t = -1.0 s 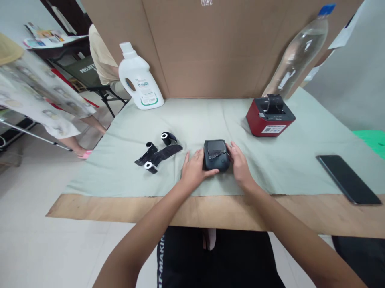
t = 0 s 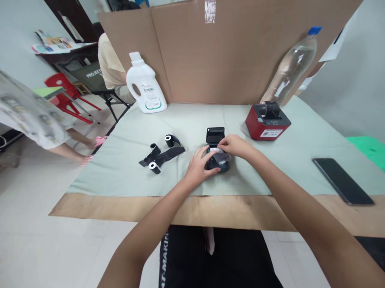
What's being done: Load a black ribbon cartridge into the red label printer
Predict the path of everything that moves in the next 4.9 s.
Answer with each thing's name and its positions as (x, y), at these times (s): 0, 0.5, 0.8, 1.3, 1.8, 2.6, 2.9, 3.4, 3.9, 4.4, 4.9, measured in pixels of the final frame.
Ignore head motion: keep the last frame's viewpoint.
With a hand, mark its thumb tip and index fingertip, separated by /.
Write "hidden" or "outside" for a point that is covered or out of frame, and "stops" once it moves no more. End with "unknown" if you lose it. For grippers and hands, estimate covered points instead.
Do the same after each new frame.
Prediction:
small dark gray printer: (218, 158) (218, 156) (217, 156) (214, 150) (213, 150) (217, 155) (217, 155) (216, 155) (217, 154) (217, 154) (218, 156)
white roll with black ribbon tail: (217, 151) (219, 141) (194, 112) (181, 129) stops
black ribbon roll: (171, 141) (171, 141) (171, 141) (171, 141) (168, 136) (217, 145) (215, 148) (215, 148) (216, 147) (216, 149) hidden
left hand: (217, 169)/(216, 151) (220, 169)/(209, 143) (221, 169)/(211, 144) (221, 168)/(213, 145) (220, 167)/(214, 146) (212, 158)/(210, 162) (213, 162)/(210, 161) (215, 165)/(214, 159) (215, 165)/(215, 159) (215, 169)/(217, 162) (213, 160)/(211, 148)
right hand: (221, 146)/(218, 149) (220, 143)/(222, 140) (193, 110)/(193, 105) (182, 133)/(178, 129) (170, 134)/(167, 134) (220, 139)/(226, 148) (220, 142)/(221, 150) (217, 144)/(218, 145) (218, 147)/(215, 143) (222, 137)/(226, 136) (220, 149)/(218, 140)

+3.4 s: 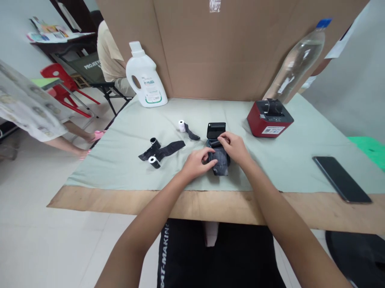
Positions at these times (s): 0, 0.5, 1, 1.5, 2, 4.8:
small dark gray printer: (217, 150) (218, 149) (217, 149) (218, 152) (218, 154) (301, 157)
red label printer: (269, 118) (269, 118) (269, 118) (269, 118) (269, 118) (221, 146)
left hand: (215, 161)/(215, 154) (216, 161)/(215, 154) (215, 164)/(217, 157) (213, 155)/(212, 144) (213, 152)/(212, 147) (206, 146)/(208, 132)
right hand: (218, 139)/(219, 141) (219, 143)/(216, 139) (223, 133)/(227, 132) (220, 145)/(219, 136) (225, 144)/(224, 138) (215, 164)/(237, 138)

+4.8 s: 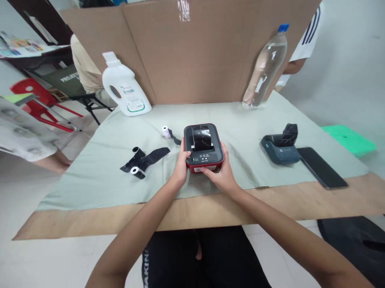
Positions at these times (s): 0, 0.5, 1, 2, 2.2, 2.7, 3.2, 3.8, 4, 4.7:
black ribbon roll with white core: hidden hidden (201, 139) (203, 145) (203, 141) (137, 127) (143, 134) (141, 139) stops
thin black ribbon roll: (138, 154) (138, 154) (138, 154) (138, 154) (138, 154) (138, 154) (138, 154) (138, 153) (140, 152) (199, 142)

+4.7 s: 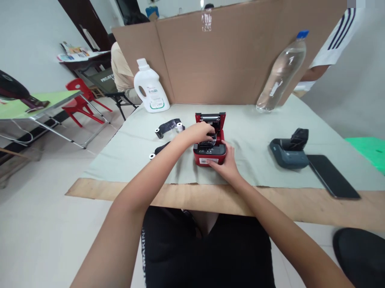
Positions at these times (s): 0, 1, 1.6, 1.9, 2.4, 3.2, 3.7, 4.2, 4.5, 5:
left hand: (211, 139)/(214, 138) (201, 139)/(201, 142) (201, 137)/(201, 135) (199, 143)/(198, 127) (199, 143)/(199, 130) (198, 145)/(197, 136) (197, 142)/(198, 135) (198, 143)/(197, 129) (197, 144)/(199, 135) (197, 140)/(198, 131)
right hand: (207, 161)/(221, 141) (229, 125)/(225, 119) (220, 140)/(224, 128) (219, 141)/(223, 126) (219, 141)/(222, 127) (219, 142)/(218, 128) (221, 138)/(219, 128) (220, 140)/(220, 129) (220, 140)/(220, 129) (221, 137)/(219, 129)

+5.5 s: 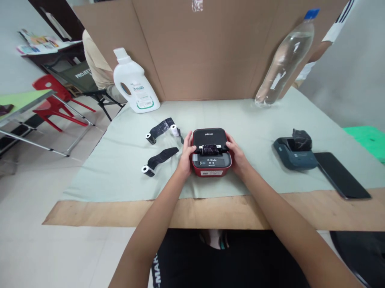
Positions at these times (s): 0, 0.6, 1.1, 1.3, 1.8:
left hand: (196, 146)/(193, 131) (193, 140)/(194, 131) (197, 151)/(196, 133) (198, 152)/(196, 133) (201, 157)/(197, 139)
right hand: (224, 141)/(220, 131) (227, 137)/(219, 131) (223, 146)/(220, 132) (223, 148)/(221, 132) (221, 154)/(219, 140)

